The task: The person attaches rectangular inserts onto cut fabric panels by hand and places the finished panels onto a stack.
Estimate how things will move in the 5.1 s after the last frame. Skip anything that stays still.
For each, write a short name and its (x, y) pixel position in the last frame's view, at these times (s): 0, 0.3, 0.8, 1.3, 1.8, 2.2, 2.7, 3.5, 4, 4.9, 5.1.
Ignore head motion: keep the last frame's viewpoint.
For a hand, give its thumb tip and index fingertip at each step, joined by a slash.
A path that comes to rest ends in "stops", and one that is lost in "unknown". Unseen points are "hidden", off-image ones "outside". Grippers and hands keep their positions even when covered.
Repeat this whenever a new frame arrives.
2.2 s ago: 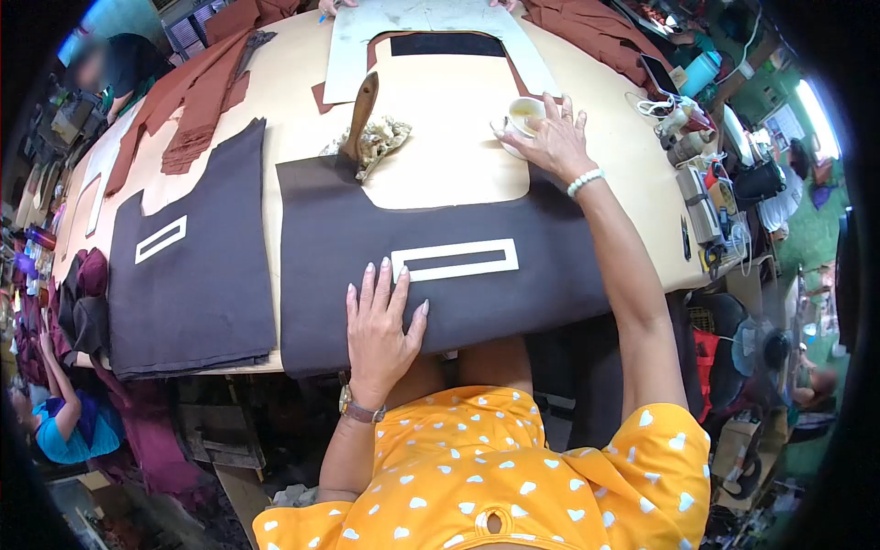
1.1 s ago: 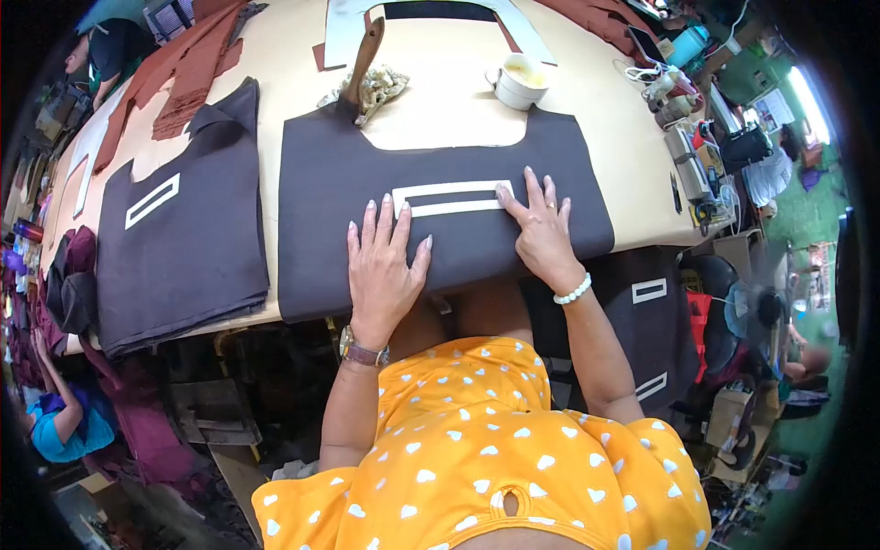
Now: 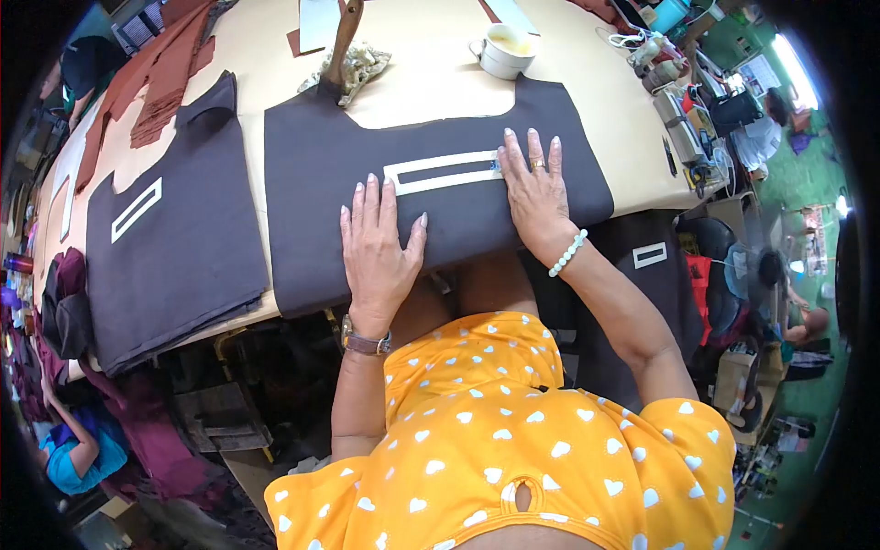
dark brown panel with white rectangular frame: (445, 172) (445, 172) (445, 172) (445, 172) (447, 174) (449, 174) (456, 177) (540, 200) (651, 427) (658, 310) (657, 311)
left hand: (417, 219)/(387, 180) (364, 223)/(325, 187) (337, 229)/(310, 192) (333, 230)/(313, 197) (300, 184)/(265, 188) (289, 169)/(251, 152) (280, 183)/(279, 145) (316, 234)/(314, 168) (632, 390)/(643, 384) (591, 314)/(597, 279) (591, 305)/(590, 267)
right hand: (520, 189)/(504, 148) (499, 192)/(480, 151) (429, 200)/(408, 160) (421, 210)/(380, 192) (582, 143)/(603, 128) (567, 137)/(594, 116) (572, 140)/(608, 122) (644, 157)/(668, 143) (710, 427)/(723, 418) (693, 265)/(705, 256) (694, 260)/(711, 253)

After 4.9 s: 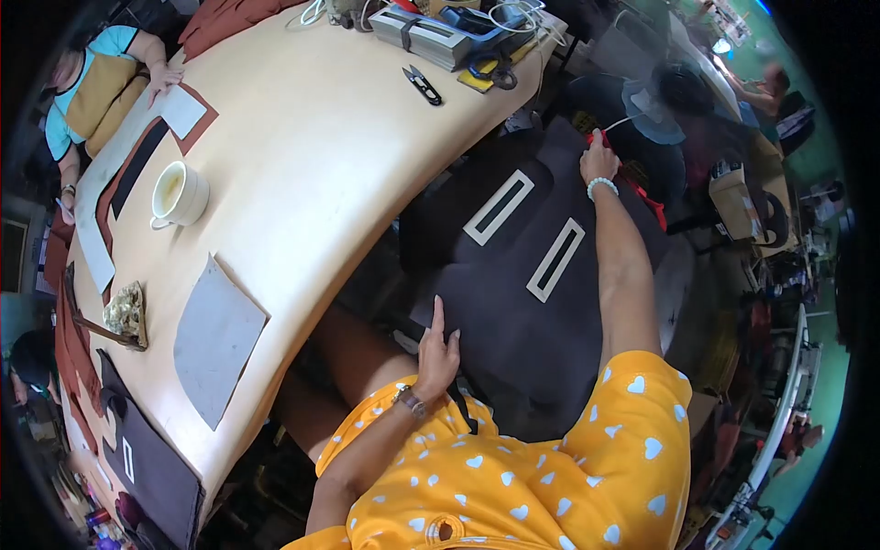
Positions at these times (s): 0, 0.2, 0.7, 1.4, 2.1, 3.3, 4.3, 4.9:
dark brown panel with white rectangular frame: (131, 459) (131, 459) (131, 459) (128, 465) (143, 469) (203, 357) stops
left hand: (455, 335)/(435, 296) (447, 327)/(418, 290) (301, 382)/(261, 362) (171, 474)/(161, 477) (196, 463)/(188, 457) (222, 412)/(195, 396) stops
right hand: (586, 153)/(595, 131) (580, 149)/(595, 125) (298, 205)/(309, 145) (233, 323)/(209, 286) (173, 448)/(141, 390) (251, 206)/(226, 163) (178, 195)/(179, 198) (246, 322)/(212, 315)

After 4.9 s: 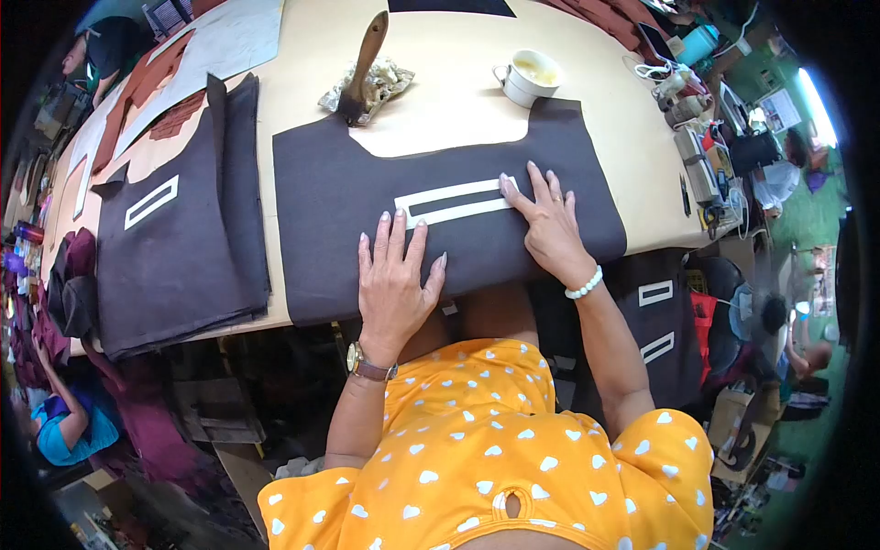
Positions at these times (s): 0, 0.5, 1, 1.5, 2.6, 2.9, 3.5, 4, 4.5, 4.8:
dark brown panel with white rectangular frame: (454, 202) (454, 202) (454, 202) (454, 202) (471, 201) (505, 208) (649, 435) (661, 403) (652, 402) (652, 402)
right hand: (540, 219)/(506, 183) (521, 221)/(527, 182) (517, 218)/(499, 177) (432, 236)/(412, 193) (577, 161)/(608, 139) (609, 176)/(642, 151) (690, 454)/(709, 441) (703, 375)/(719, 366) (696, 358)/(712, 351) (686, 289)/(715, 283)

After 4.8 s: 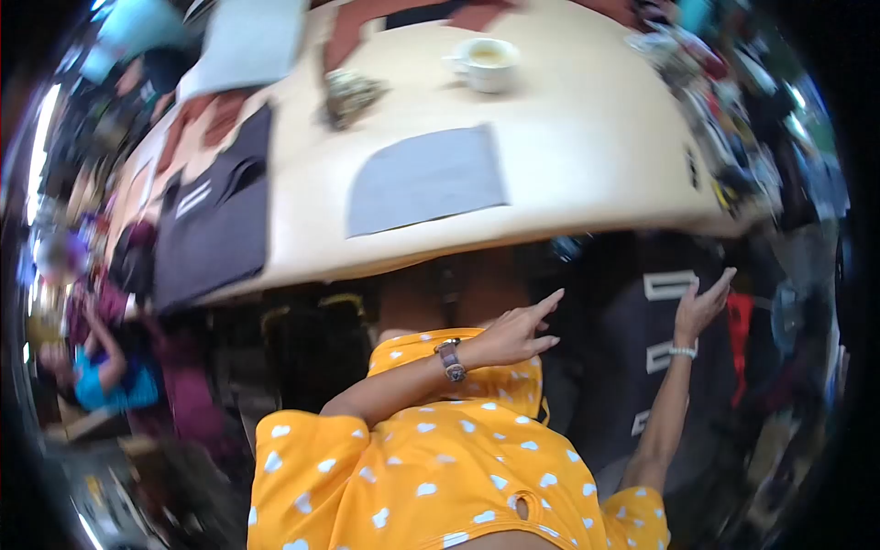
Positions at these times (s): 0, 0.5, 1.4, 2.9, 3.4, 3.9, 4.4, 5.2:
dark brown panel with white rectangular frame: (194, 199) (194, 199) (191, 197) (383, 184) (409, 184) stops
left hand: (555, 342)/(560, 286) (271, 221)/(257, 205) (238, 166)/(244, 175) (410, 202)/(382, 159) (370, 225)/(351, 192) stops
right hand: (700, 277)/(734, 267) (370, 224)/(358, 170) (299, 242)/(285, 193) (539, 158)/(565, 126) (556, 111)/(572, 71) (461, 65)/(493, 58) (490, 96)/(473, 92) (461, 205)/(461, 168)

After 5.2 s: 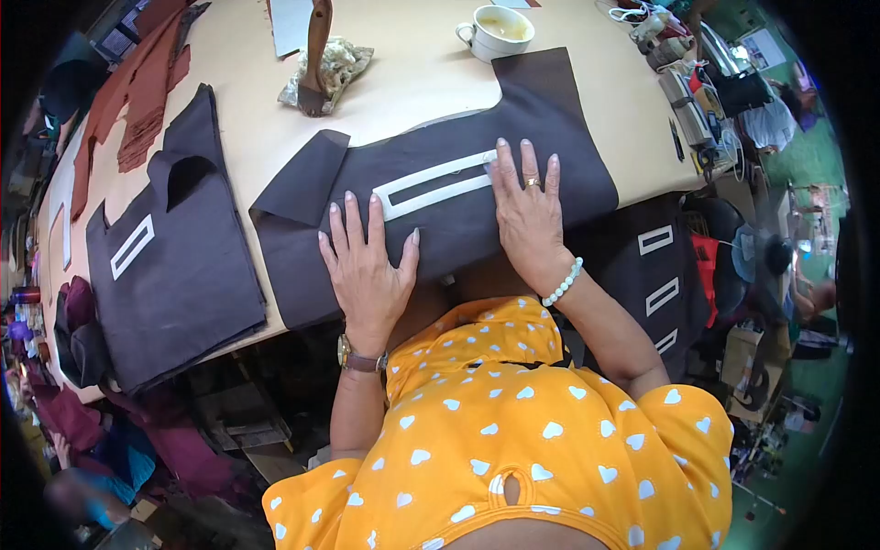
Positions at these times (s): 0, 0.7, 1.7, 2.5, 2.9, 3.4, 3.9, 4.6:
dark brown panel with white rectangular frame: (437, 184) (437, 184) (437, 184) (440, 185) (510, 215) (665, 386) (662, 266) (657, 242)
left hand: (408, 236)/(374, 197) (287, 187)/(253, 171) (290, 236)/(266, 200) (276, 208)/(263, 170) (304, 250)/(284, 188) (633, 361)/(669, 342) (587, 270)/(607, 231) (579, 282)/(571, 248)
right hand: (504, 201)/(501, 159) (508, 192)/(487, 148) (410, 228)/(370, 202) (556, 118)/(584, 88) (635, 176)/(660, 149) (715, 382)/(732, 371) (708, 239)/(723, 231) (703, 202)/(717, 211)

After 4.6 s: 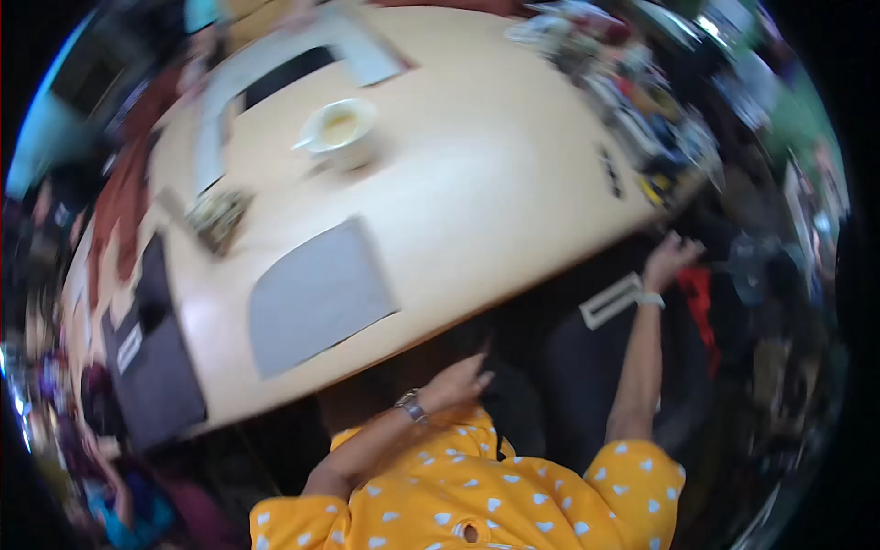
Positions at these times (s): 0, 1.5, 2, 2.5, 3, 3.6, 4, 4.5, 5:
dark brown panel with white rectangular frame: (131, 346) (125, 354) (124, 354) (117, 358) (163, 364) (295, 337) (302, 310) stops
left hand: (494, 376)/(488, 337) (180, 345)/(176, 342) (173, 343)/(171, 342) (114, 347)/(116, 339) (242, 377)/(240, 368) (360, 391)/(343, 360) (295, 366)/(274, 337) stops
right hand: (674, 233)/(696, 238) (287, 351)/(266, 315) (291, 349)/(267, 315) (289, 350)/(267, 317) (246, 341)/(244, 279) (391, 205)/(398, 156) (409, 172)/(410, 126) (320, 158)/(355, 128) (354, 129)/(348, 130)

